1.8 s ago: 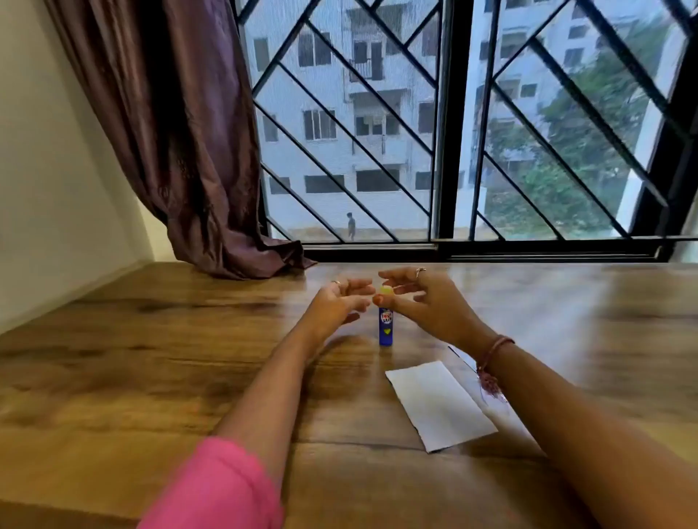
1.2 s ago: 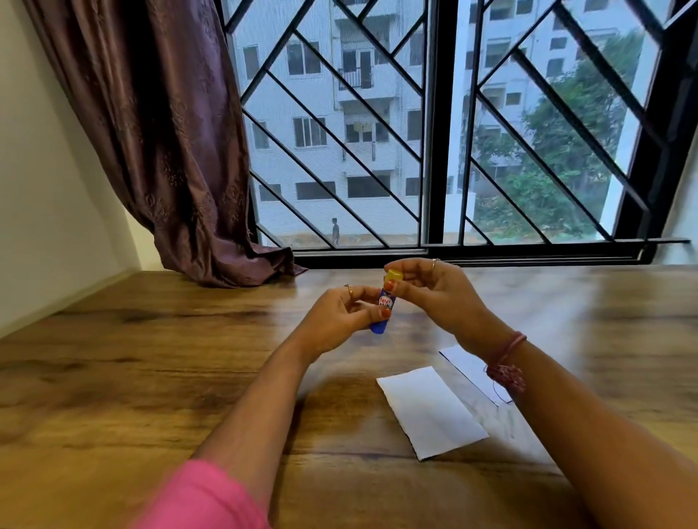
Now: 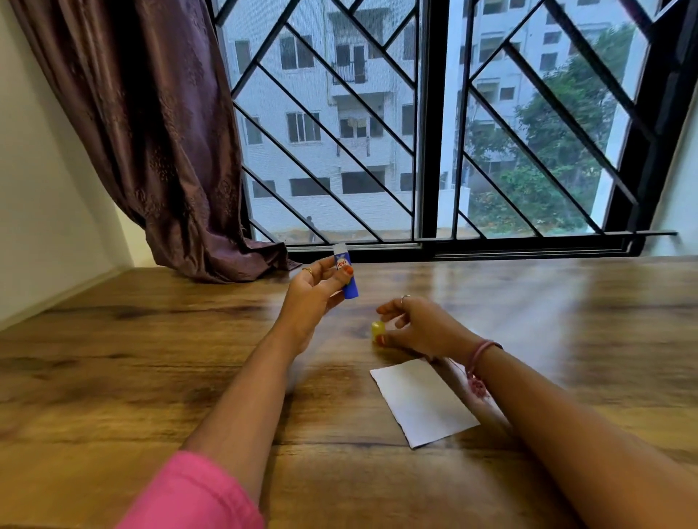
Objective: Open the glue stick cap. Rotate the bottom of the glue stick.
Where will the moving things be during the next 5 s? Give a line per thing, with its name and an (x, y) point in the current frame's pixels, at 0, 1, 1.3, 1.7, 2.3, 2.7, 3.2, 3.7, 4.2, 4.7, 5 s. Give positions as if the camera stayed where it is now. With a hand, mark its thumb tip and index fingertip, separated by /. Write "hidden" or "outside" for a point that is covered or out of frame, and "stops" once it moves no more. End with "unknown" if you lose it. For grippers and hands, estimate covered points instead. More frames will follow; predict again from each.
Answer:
blue glue stick: (346, 273) (386, 279) (387, 276) (389, 276) (390, 281) stops
left hand: (346, 271)/(345, 261) (381, 282)/(384, 270) (381, 279)/(389, 267) (383, 279)/(387, 263) (387, 283)/(390, 270) (389, 282)/(393, 270) (389, 284)/(393, 271) (391, 284)/(394, 272) (391, 288)/(397, 274) (392, 289)/(398, 277) (387, 288)/(393, 274)
right hand: (376, 333)/(375, 306) (403, 300)/(394, 290) (408, 289)/(404, 284) (415, 280)/(394, 293) (414, 284)/(390, 301) (416, 282)/(395, 308) (410, 293)/(402, 295) (407, 303)/(404, 295) (404, 307)/(404, 297) (402, 305)/(401, 297) (414, 289)/(393, 312)

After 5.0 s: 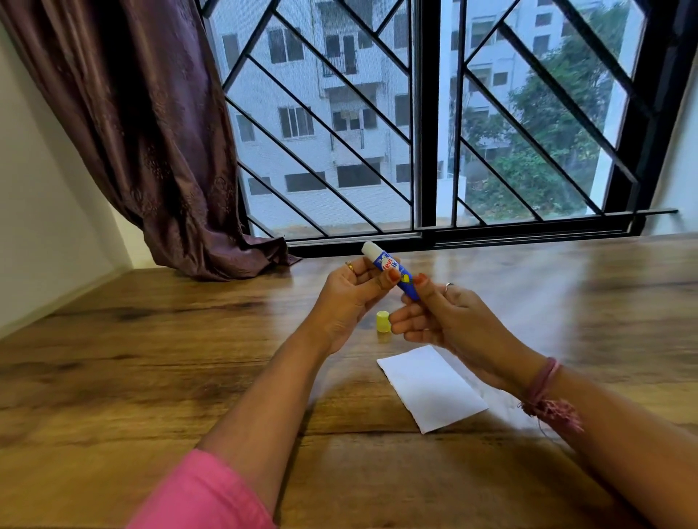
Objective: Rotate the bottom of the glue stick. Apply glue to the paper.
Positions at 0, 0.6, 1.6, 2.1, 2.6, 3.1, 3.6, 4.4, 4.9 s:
blue glue stick: (393, 270) (392, 271) (415, 266) (448, 281) (466, 321) (469, 338) (472, 329) (429, 357) (421, 369)
white paper with torn edge: (431, 388) (431, 388) (431, 388) (437, 389) (446, 382) (435, 381) (441, 392) (456, 410) (456, 410)
left hand: (392, 276)/(396, 262) (391, 277)/(396, 265) (407, 288)/(410, 279) (410, 364)/(418, 345) (426, 364)/(407, 348) (389, 365)/(375, 358) (397, 365)/(383, 356) (389, 370)/(375, 363) (389, 370)/(375, 362)
right hand: (419, 276)/(398, 300) (411, 295)/(402, 292) (426, 278)/(417, 263) (454, 274)/(438, 283) (468, 311)/(457, 324) (452, 344)/(445, 350) (457, 334)/(447, 342) (419, 362)/(438, 379) (403, 377)/(398, 389)

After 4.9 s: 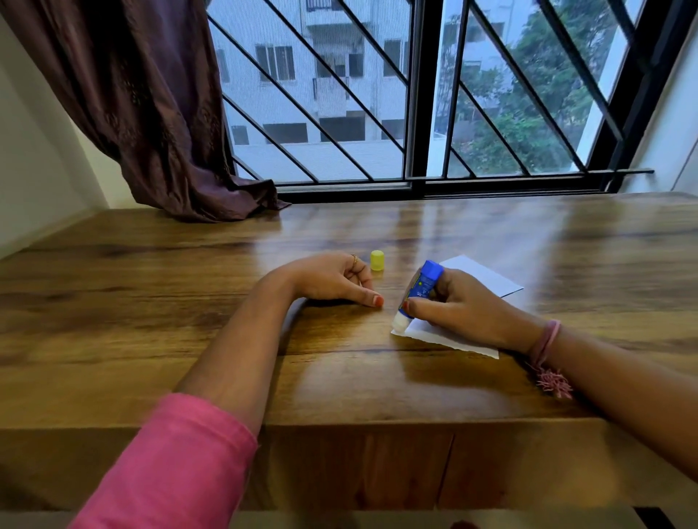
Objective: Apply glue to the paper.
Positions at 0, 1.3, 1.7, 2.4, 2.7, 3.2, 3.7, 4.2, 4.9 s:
blue glue stick: (418, 294) (421, 287) (422, 285) (423, 284) (429, 275) (423, 276) (422, 278) (425, 272) (425, 267)
left hand: (384, 301)/(370, 296) (455, 373)/(435, 329) (494, 397)/(448, 328) (488, 387)/(437, 319) (483, 379)/(431, 319) (486, 381)/(437, 315) (486, 383)/(435, 315) stops
right hand: (401, 301)/(395, 313) (404, 297)/(408, 303) (404, 296)/(414, 303) (406, 294)/(413, 299) (412, 285)/(418, 294) (409, 289)/(410, 288) (410, 290)/(415, 292) (413, 284)/(424, 287) (413, 279)/(422, 281)

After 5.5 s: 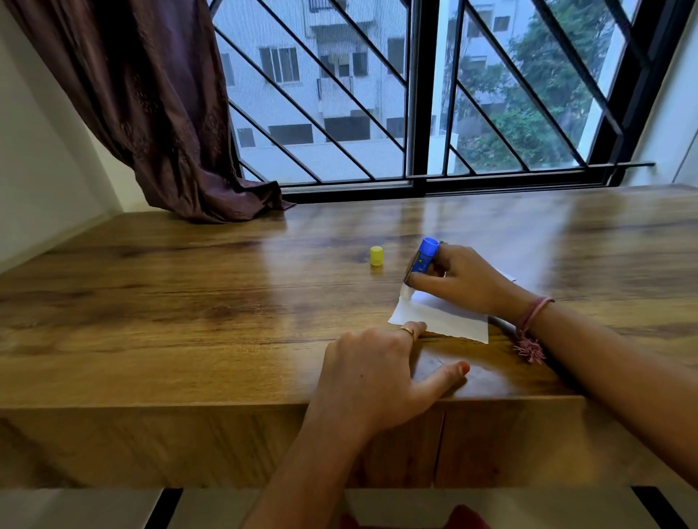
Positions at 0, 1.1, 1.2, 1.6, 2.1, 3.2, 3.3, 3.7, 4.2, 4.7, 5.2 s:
blue glue stick: (420, 265) (478, 276) (478, 281) (489, 286) (483, 268) (467, 278) (467, 276) (468, 275) (467, 284) (468, 294) (469, 297)
white paper with torn edge: (441, 315) (437, 314) (436, 315) (434, 329) (427, 331) stops
left hand: (474, 363)/(430, 306) (457, 351)/(423, 305) (450, 340)/(419, 303) (435, 333)/(401, 306) (416, 325)/(402, 306) (410, 324)/(403, 308) stops
right hand: (408, 279)/(416, 280) (463, 291)/(456, 289) (461, 296)/(455, 295) (473, 299)/(455, 300) (474, 277)/(462, 276) (457, 284)/(457, 288) (456, 284)/(459, 289) (457, 285)/(458, 288) (459, 293)/(459, 295) (457, 303)/(456, 304) (458, 307)/(453, 311)

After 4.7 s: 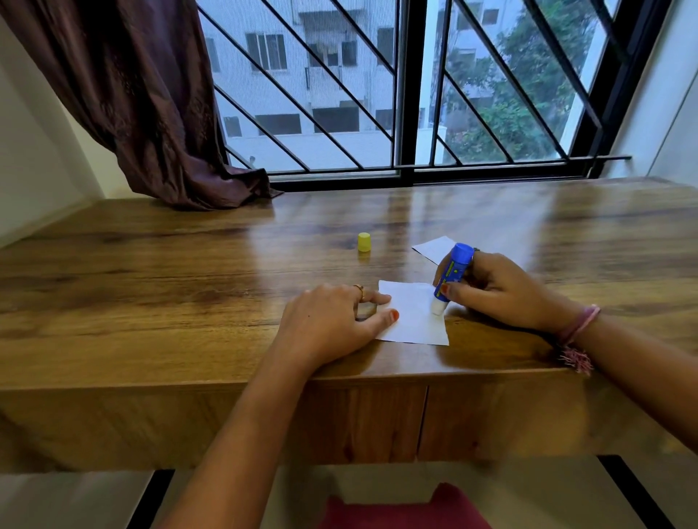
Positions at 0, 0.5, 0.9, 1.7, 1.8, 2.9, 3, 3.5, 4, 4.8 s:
blue glue stick: (452, 277) (452, 279) (452, 288) (451, 293) (453, 294) (451, 292) (450, 297) (502, 224) (500, 225) (470, 260)
white paper with torn edge: (412, 313) (412, 313) (412, 313) (412, 313) (412, 313) (412, 313) (412, 313) (409, 310) (406, 305) (404, 297)
left hand: (397, 307)/(389, 291) (395, 307)/(389, 292) (396, 306)/(390, 291) (395, 305)/(388, 290) (395, 305)/(389, 291) (396, 305)/(388, 290) (397, 306)/(389, 291) (398, 307)/(383, 295) (381, 316)/(387, 304) (381, 318)/(405, 305)
right hand: (441, 286)/(440, 287) (441, 289)/(437, 292) (443, 295)/(436, 298) (441, 306)/(435, 306) (444, 307)/(437, 307) (442, 306)/(432, 305) (442, 310)/(431, 308) (491, 229)/(482, 229) (492, 221)/(479, 228) (457, 261)/(462, 272)

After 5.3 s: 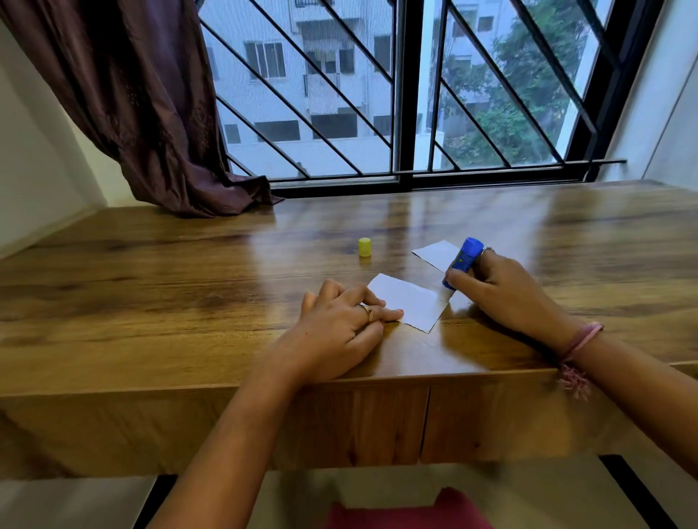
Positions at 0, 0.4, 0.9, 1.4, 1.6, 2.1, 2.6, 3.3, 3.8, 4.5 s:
blue glue stick: (461, 266) (460, 266) (458, 268) (449, 279) (453, 273) (444, 282) (441, 285) (443, 286) (446, 279) (462, 264)
right hand: (448, 271)/(459, 281) (447, 271)/(460, 282) (444, 273)/(459, 286) (437, 284)/(450, 296) (439, 277)/(454, 291) (431, 288)/(437, 297) (429, 292)/(438, 300) (431, 291)/(439, 302) (434, 285)/(450, 299) (448, 264)/(461, 278)

